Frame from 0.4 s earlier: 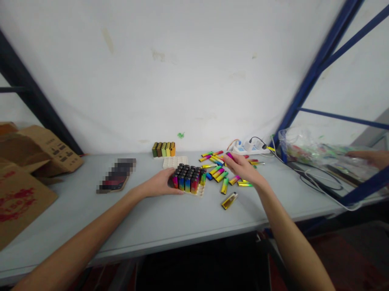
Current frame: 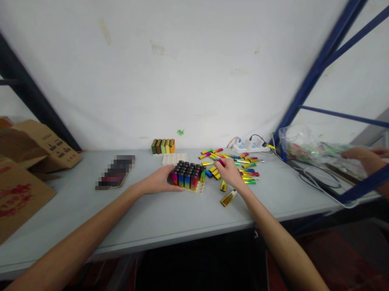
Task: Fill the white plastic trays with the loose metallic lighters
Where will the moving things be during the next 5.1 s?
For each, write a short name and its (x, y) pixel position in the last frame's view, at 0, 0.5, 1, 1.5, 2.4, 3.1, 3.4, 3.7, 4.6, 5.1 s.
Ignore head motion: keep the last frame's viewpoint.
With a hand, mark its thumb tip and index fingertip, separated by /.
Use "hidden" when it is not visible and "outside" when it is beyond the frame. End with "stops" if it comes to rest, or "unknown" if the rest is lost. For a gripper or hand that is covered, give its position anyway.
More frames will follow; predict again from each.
pink-gold metallic lighter: (221, 162) (212, 170) (203, 179) stops
red-gold metallic lighter: (218, 150) (218, 150) (218, 150) (218, 150) (219, 149) (222, 144) (224, 143) (222, 158) (225, 159) (214, 169)

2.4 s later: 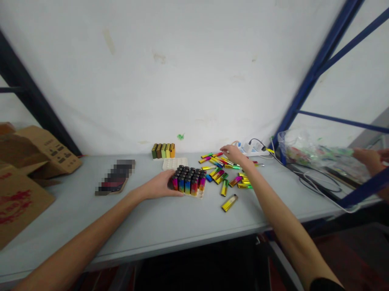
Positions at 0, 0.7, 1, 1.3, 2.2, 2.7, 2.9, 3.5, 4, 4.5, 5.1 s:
red-gold metallic lighter: (219, 154) (223, 148) (224, 147) (223, 162) (226, 163) (215, 173) (205, 181) (201, 187) stops
right hand: (224, 153)/(220, 152) (223, 149)/(222, 149) (226, 148)/(224, 148) (222, 153)/(223, 160) (220, 159)/(225, 169) (209, 168)/(212, 172) (205, 179)/(210, 180) (202, 187)/(205, 188) (198, 187)/(210, 194) (251, 177)/(251, 175) (258, 185)/(254, 181)

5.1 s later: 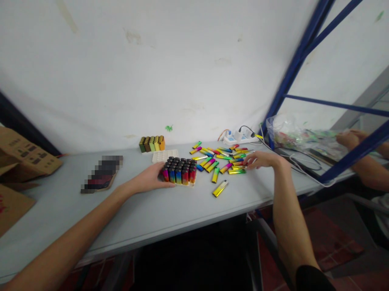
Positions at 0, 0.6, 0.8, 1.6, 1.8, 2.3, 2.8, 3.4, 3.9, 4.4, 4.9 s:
white plastic tray of lighters: (180, 171) (180, 173) (179, 172) (180, 172) (181, 172) (181, 172) (181, 172) (177, 174) (138, 188) (147, 167) (164, 151)
white plastic tray: (165, 155) (165, 155) (165, 155) (165, 155) (165, 155) (165, 155) (165, 155) (165, 155) (162, 158) (176, 183) (173, 181)
silver-gold metallic lighter: (238, 167) (229, 159) (223, 155) (203, 161) (203, 162) (198, 168) (191, 179) (189, 178) (157, 184) stops
left hand: (175, 185)/(173, 169) (176, 185)/(173, 169) (175, 186)/(173, 169) (175, 186)/(175, 167) (175, 186)/(176, 166) (176, 186)/(175, 168) (176, 186)/(175, 169) (172, 189)/(170, 171) (139, 203)/(133, 187) (151, 179)/(141, 177) (166, 162)/(159, 157)
right hand: (247, 170)/(243, 167) (235, 160)/(235, 159) (226, 152)/(225, 151) (197, 155)/(209, 164) (198, 157)/(209, 164) (191, 159)/(196, 163) (188, 179)/(195, 175) (189, 176)/(204, 175) (168, 162)/(168, 157) (186, 189)/(181, 183) (180, 188)/(175, 177)

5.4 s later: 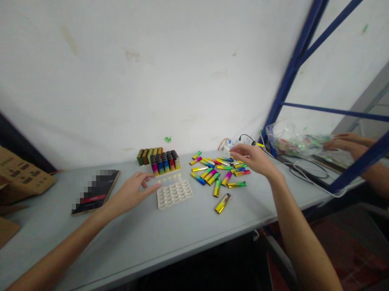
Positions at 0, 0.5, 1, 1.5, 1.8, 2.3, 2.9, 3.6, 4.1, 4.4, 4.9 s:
white plastic tray: (174, 194) (185, 187) (186, 186) (187, 186) (189, 187) (191, 189) (192, 188) (188, 191) (188, 191) (188, 190) (191, 189)
green-gold metallic lighter: hidden (211, 173) (212, 166) (211, 167) (201, 172) (208, 168) (192, 177) (174, 178) stops
left hand: (160, 185)/(154, 178) (180, 201)/(175, 185) (182, 198)/(177, 183) (182, 199)/(177, 183) (184, 202)/(179, 185) (183, 205)/(180, 183) (185, 203)/(179, 187) (183, 202)/(172, 193) stops
right hand: (231, 153)/(229, 153) (218, 176)/(214, 173) (212, 169)/(212, 168) (209, 156)/(209, 165) (196, 163)/(201, 175) (207, 160)/(211, 173) (186, 171)/(190, 171) (170, 179)/(176, 175) (170, 178)/(178, 177) (172, 179)/(177, 177) (220, 183)/(216, 177)

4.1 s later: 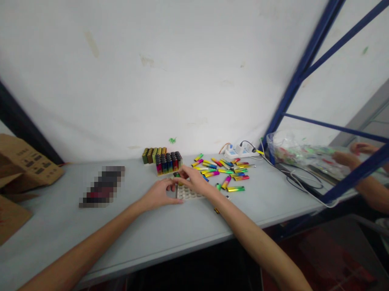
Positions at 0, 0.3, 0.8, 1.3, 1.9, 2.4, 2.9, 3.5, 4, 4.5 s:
silver-gold metallic lighter: (218, 210) (218, 210) (218, 210) (221, 190) (201, 179) (204, 177) (200, 179) (180, 184) stops
right hand: (174, 179)/(181, 178) (175, 179)/(180, 178) (221, 186)/(218, 180) (221, 196)/(221, 195) (200, 168)/(200, 172) (198, 172)/(208, 183) (197, 170)/(197, 177) (182, 180)/(185, 183) (183, 184)/(192, 187) (212, 164)/(213, 164)

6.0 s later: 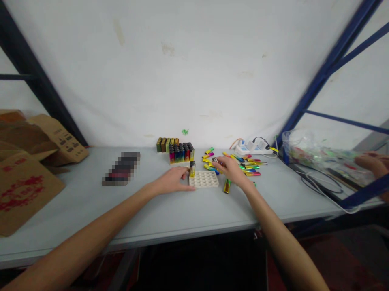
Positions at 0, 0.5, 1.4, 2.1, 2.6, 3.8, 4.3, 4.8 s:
white plastic tray: (204, 179) (204, 179) (204, 179) (204, 180) (201, 180) (201, 178) (198, 177) (196, 178)
blue-gold metallic lighter: (216, 167) (218, 167) (223, 161) (221, 166) (203, 171) (189, 168) stops
green-gold metallic lighter: (209, 150) (209, 150) (209, 150) (209, 150) (209, 150) (209, 150) (211, 152) (225, 151)
left hand: (196, 190)/(185, 180) (197, 190)/(185, 180) (196, 190)/(185, 180) (196, 190)/(186, 180) (196, 190)/(187, 180) (193, 189)/(185, 178) (189, 186)/(182, 177) (187, 186)/(185, 169)
right hand: (212, 164)/(217, 169) (218, 169)/(216, 167) (225, 153)/(225, 153) (215, 163)/(219, 171) (200, 166)/(205, 173) (219, 150)/(212, 149) (214, 156)/(210, 155) (223, 150)/(223, 148)

